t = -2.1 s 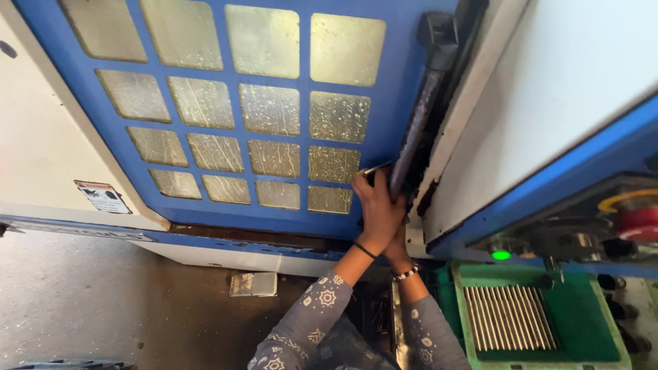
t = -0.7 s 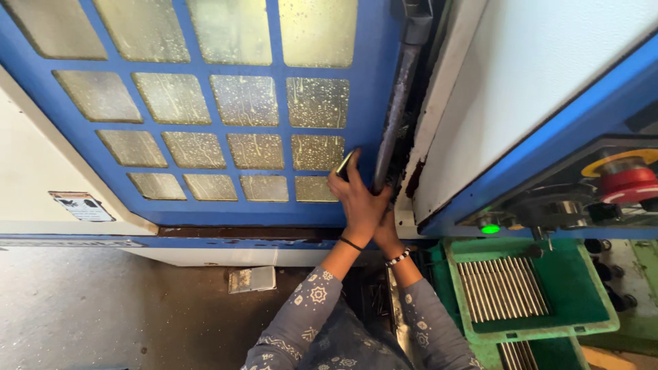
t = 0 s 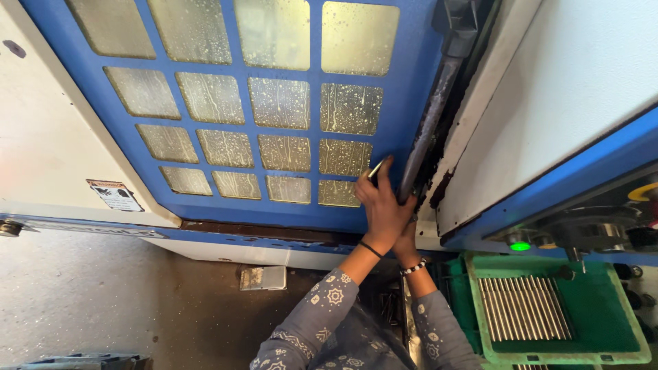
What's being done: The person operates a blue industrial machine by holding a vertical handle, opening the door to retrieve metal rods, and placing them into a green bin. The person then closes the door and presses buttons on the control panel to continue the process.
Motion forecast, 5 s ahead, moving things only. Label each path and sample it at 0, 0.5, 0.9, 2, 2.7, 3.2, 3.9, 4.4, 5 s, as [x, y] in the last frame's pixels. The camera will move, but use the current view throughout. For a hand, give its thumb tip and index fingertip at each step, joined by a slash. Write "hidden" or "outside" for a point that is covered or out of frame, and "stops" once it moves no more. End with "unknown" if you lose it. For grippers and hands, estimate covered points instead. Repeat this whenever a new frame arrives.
left hand: [412, 194]/[387, 158] [412, 193]/[385, 157] [413, 194]/[390, 159] [413, 194]/[392, 159] [413, 195]/[397, 173] [413, 196]/[403, 180] stops

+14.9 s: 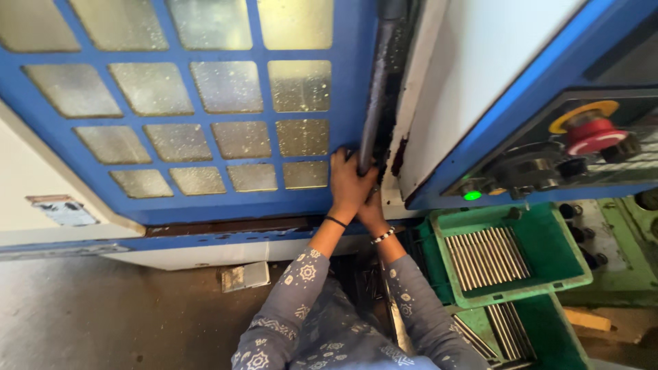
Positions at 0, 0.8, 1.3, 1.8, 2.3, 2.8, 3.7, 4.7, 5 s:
left hand: [374, 169]/[368, 157] [372, 170]/[370, 162] [368, 170]/[367, 165] [370, 167]/[368, 160] [381, 167]/[369, 159] [376, 178]/[369, 165] [371, 181]/[364, 164] [375, 180]/[369, 167] [375, 180]/[370, 171]
right hand: [345, 193]/[353, 172] [345, 191]/[348, 176] [345, 190]/[345, 183] [347, 188]/[350, 171] [358, 190]/[367, 169] [361, 191]/[366, 178] [357, 190]/[369, 178] [354, 194]/[362, 180] [348, 195]/[357, 176]

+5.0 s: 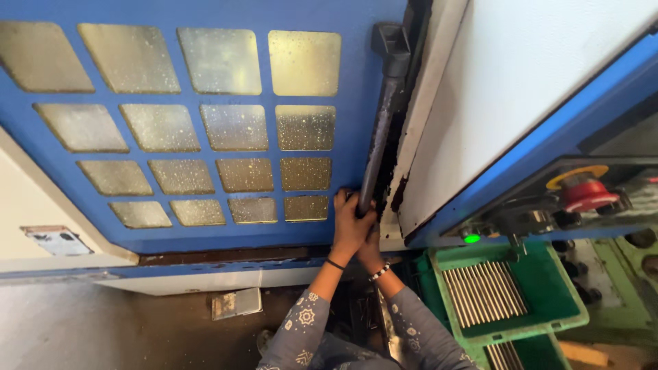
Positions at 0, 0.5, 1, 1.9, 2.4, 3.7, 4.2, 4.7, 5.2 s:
right hand: [347, 224]/[355, 205] [354, 224]/[361, 207] stops

